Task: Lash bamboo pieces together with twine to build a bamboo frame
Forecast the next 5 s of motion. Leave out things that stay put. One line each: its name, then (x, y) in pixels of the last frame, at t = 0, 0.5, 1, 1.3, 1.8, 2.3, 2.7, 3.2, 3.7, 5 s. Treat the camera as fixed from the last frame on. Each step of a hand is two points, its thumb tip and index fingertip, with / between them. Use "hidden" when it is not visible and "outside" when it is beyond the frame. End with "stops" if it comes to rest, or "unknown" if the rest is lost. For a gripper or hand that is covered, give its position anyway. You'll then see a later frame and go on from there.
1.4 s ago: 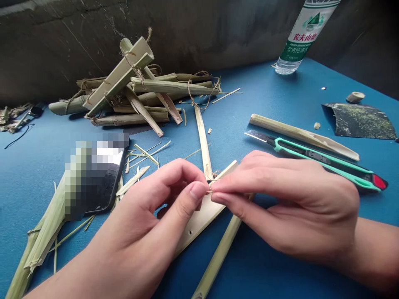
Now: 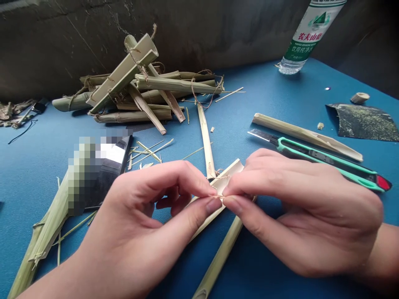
wide split bamboo piece with drilled holes: (209, 216) (196, 198) (208, 183) (207, 187) (206, 190) (204, 189) (203, 189) (203, 188) (203, 187) (202, 191)
thin brown twine: (221, 198) (232, 173) (234, 166) (234, 167) (232, 167) (231, 167) (231, 167) (229, 166) (229, 163) (232, 171)
left hand: (218, 201)/(209, 210) (209, 203)/(183, 215) (217, 202)/(198, 218) (213, 207)/(194, 222) (214, 207)/(194, 220) (214, 204)/(192, 219) (213, 204)/(193, 215) (211, 205)/(194, 214) (210, 208)/(192, 216) (213, 205)/(193, 213)
right hand: (229, 196)/(226, 205) (241, 175)/(246, 188) (240, 170)/(250, 181) (240, 173)/(248, 183) (241, 171)/(245, 184) (237, 166)/(233, 177) (239, 168)/(232, 180) (236, 167)/(233, 172) (236, 162)/(232, 171) (237, 159)/(234, 181)

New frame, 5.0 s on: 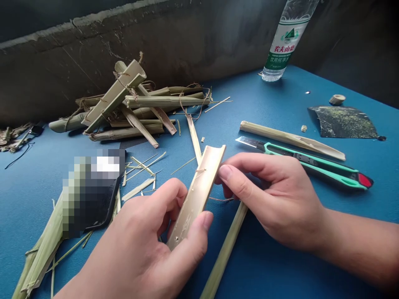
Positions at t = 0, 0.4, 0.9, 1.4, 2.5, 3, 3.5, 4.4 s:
wide split bamboo piece with drilled holes: (193, 203) (193, 201) (192, 202) (191, 201) (190, 201) (191, 188) stops
thin brown twine: (218, 183) (216, 176) (216, 174) (215, 175) (215, 173) (205, 201) (202, 200) (204, 204)
left hand: (204, 217)/(185, 226) (202, 217)/(184, 225) (202, 216)/(185, 225) (202, 215)/(185, 224) (202, 211)/(185, 220) (192, 206)/(196, 192) (208, 212)/(201, 212) (210, 211)/(207, 231)
right hand: (222, 170)/(220, 192) (217, 183)/(214, 188) (213, 179)/(220, 170) (215, 179)/(213, 175) (212, 175)/(216, 178) (209, 200)/(209, 201) (207, 207)/(202, 208) (209, 210)/(202, 215)

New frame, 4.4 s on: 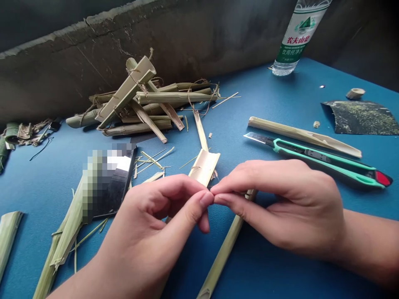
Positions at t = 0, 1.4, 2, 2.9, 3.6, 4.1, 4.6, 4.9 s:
wide split bamboo piece with drilled holes: (199, 174) (199, 174) (199, 174) (199, 174) (199, 174) (185, 192) (204, 183) (205, 185)
thin brown twine: (213, 195) (213, 208) (210, 201) (211, 206) (216, 203) (223, 170) stops
left hand: (218, 202)/(216, 221) (232, 230)/(219, 221) (217, 185)/(213, 235) (210, 184)/(215, 224) (215, 209)/(210, 210) (205, 197)/(178, 219) (207, 195)/(191, 226) (207, 201)/(191, 226)
right hand: (219, 201)/(211, 205) (223, 203)/(220, 211) (219, 204)/(215, 205) (223, 205)/(213, 208) (223, 201)/(219, 204) (235, 174)/(245, 188) (232, 177)/(243, 186) (231, 179)/(244, 189)

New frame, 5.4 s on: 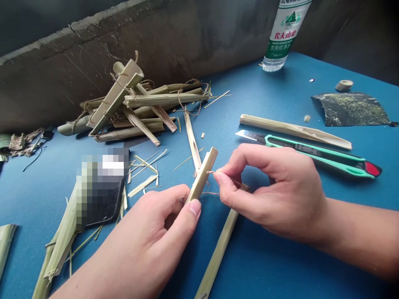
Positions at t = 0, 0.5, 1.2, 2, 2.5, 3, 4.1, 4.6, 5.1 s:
wide split bamboo piece with drilled holes: (197, 188) (197, 188) (197, 188) (196, 188) (196, 189) (196, 190) (194, 193) (182, 228) (182, 228)
thin brown twine: (212, 172) (211, 174) (210, 172) (208, 172) (210, 174) (211, 173) (213, 197) (205, 190) (201, 195)
left hand: (203, 203)/(194, 226) (205, 204)/(199, 222) (206, 206)/(200, 222) (204, 205)/(196, 225) (206, 205)/(197, 226) (208, 207)/(198, 226) (208, 205)/(189, 230) (184, 185)/(185, 192) (203, 200)/(195, 198)
right hand: (218, 177)/(228, 188) (219, 180)/(227, 190) (219, 177)/(216, 181) (218, 174)/(213, 179) (218, 179)/(211, 181) (217, 177)/(214, 181) (215, 172)/(221, 191) (211, 192)/(209, 199) (209, 199)/(210, 207)

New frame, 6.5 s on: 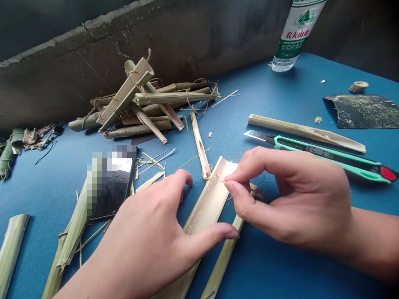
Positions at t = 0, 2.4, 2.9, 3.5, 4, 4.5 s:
wide split bamboo piece with drilled holes: (201, 218) (209, 189) stops
thin brown twine: (223, 182) (228, 172) (226, 170) (222, 169) stops
left hand: (221, 223)/(194, 195) (208, 210)/(194, 234) (211, 207)/(200, 230) (206, 209)/(197, 228) (211, 206)/(201, 225) (207, 210)/(199, 227)
right hand: (230, 188)/(237, 197) (234, 178)/(246, 186) (232, 175)/(239, 184) (231, 175)/(229, 179) (228, 176)/(229, 182) (230, 174)/(223, 176)

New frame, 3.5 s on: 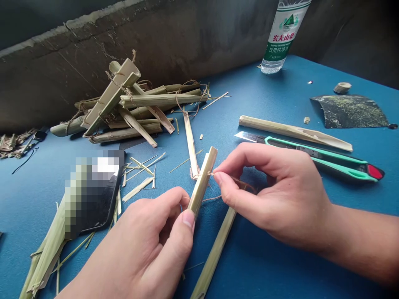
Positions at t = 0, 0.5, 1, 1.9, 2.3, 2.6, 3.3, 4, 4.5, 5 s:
wide split bamboo piece with drilled holes: (198, 194) (199, 194) (197, 194) (186, 232) (180, 254) stops
thin brown twine: (211, 174) (212, 174) (210, 173) (208, 174) (202, 195) (199, 202) (199, 199) (195, 206) (199, 204) (200, 207)
right hand: (220, 179)/(218, 184) (218, 181)/(218, 188) (220, 179)/(212, 181) (216, 177)/(208, 176) (210, 195)/(208, 197) (209, 203)/(199, 212) (208, 197)/(198, 201) (210, 202)/(199, 209) (209, 201)/(203, 210) (209, 207)/(202, 216)

